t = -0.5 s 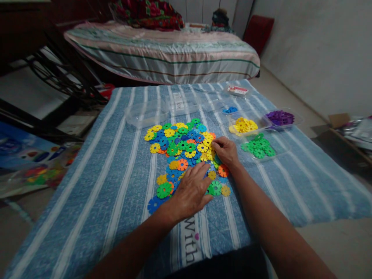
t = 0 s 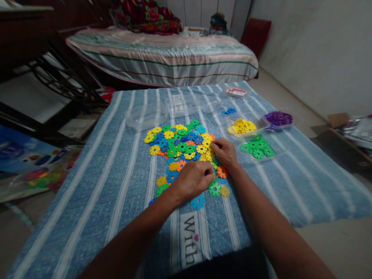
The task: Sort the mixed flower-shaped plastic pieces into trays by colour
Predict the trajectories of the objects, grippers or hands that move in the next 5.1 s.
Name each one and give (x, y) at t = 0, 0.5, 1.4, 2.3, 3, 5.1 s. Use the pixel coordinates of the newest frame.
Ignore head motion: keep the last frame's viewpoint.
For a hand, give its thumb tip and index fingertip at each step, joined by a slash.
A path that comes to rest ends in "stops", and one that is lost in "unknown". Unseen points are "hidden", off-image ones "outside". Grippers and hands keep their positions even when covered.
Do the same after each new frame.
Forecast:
left hand: (213, 177)/(212, 182) (227, 167)/(226, 171) (215, 196)/(216, 185) (224, 149)/(226, 151) (162, 189)/(161, 188) (163, 185)/(163, 183)

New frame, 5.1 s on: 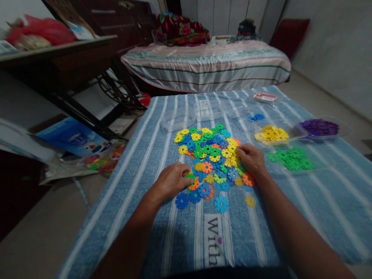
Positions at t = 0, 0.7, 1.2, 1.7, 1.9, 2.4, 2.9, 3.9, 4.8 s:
blue flower piece: (182, 201) (182, 201) (182, 201) (182, 201) (182, 201) (183, 202) (205, 177) hidden hidden
left hand: (190, 180)/(190, 178) (195, 181)/(189, 181) (257, 150)/(258, 148) (183, 192)/(179, 192) (180, 207)/(177, 202) (184, 202)/(178, 204) (205, 175)/(202, 177) (194, 184)/(191, 189) (193, 192)/(188, 197)

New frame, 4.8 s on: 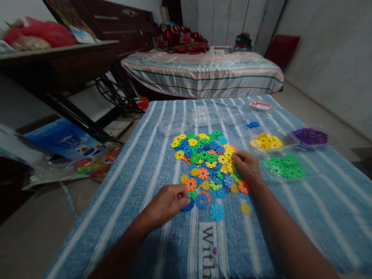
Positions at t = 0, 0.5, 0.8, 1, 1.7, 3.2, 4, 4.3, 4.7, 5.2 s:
blue flower piece: (187, 204) (234, 127) hidden hidden hidden hidden hidden hidden hidden hidden
green flower piece: hidden hidden hidden hidden hidden hidden hidden (220, 176) (220, 174) (249, 163)
left hand: (189, 200)/(183, 205) (230, 133)/(226, 131) (225, 140)/(225, 141) (206, 172)/(203, 175) (202, 207)/(197, 205) (182, 159)/(183, 159) stops
right hand: (234, 156)/(232, 159) (233, 156)/(230, 159) (233, 156)/(230, 158) (234, 156)/(231, 159) (234, 156)/(231, 158) (232, 158)/(230, 160) (226, 162)/(227, 165) (217, 180)/(219, 178) (221, 177)/(221, 181) (254, 164)/(253, 165)

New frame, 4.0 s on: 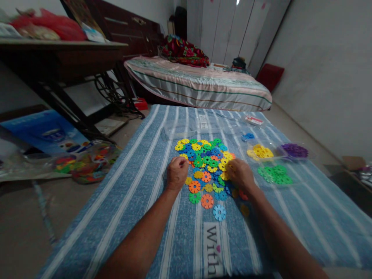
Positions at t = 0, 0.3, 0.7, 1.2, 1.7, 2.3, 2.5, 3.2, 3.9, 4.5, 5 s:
green flower piece: (195, 197) (195, 197) (195, 197) (195, 197) (195, 197) (194, 193) (203, 190) hidden hidden hidden hidden
green flower piece: hidden (222, 179) (222, 177) (250, 168) hidden hidden hidden hidden hidden hidden hidden
yellow flower piece: hidden hidden hidden hidden hidden hidden hidden hidden (223, 179) (220, 181) (263, 152)
right hand: (228, 167)/(227, 169) (219, 182)/(221, 181) (223, 180)/(223, 183) (255, 168)/(253, 170) (203, 199)/(201, 195) (192, 197)/(192, 197) (203, 191)/(200, 194) (222, 182)/(223, 177) (225, 186)/(223, 183) (219, 185)/(219, 184) (259, 153)/(257, 155)

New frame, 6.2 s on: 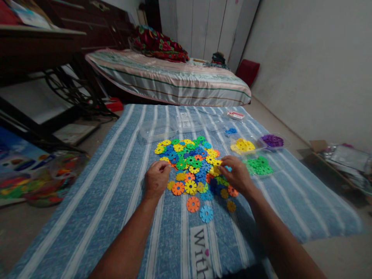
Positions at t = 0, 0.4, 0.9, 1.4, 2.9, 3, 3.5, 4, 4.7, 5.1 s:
yellow flower piece: (191, 187) (191, 187) (191, 187) (200, 182) hidden hidden hidden hidden hidden hidden
right hand: (221, 165)/(221, 168) (222, 160)/(221, 160) (189, 191)/(192, 186) (202, 177)/(204, 182) (233, 181)/(231, 181) (229, 180)/(230, 181) (229, 178)/(230, 183) (233, 175)/(231, 181) (236, 178)/(233, 178) (237, 184)/(233, 184)

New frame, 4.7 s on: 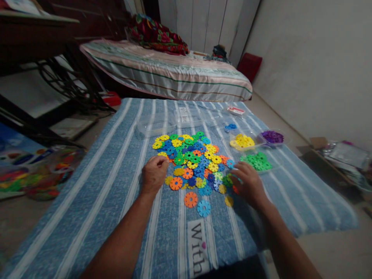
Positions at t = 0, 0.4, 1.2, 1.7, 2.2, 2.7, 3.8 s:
green flower piece: (228, 179) (231, 180) (228, 176) (250, 159) hidden hidden hidden
right hand: (233, 174)/(230, 174) (235, 179)/(230, 180) (231, 180)/(230, 182) (251, 162)/(248, 159) (218, 177)/(219, 177) (218, 183)/(220, 185) (226, 172)/(223, 176)

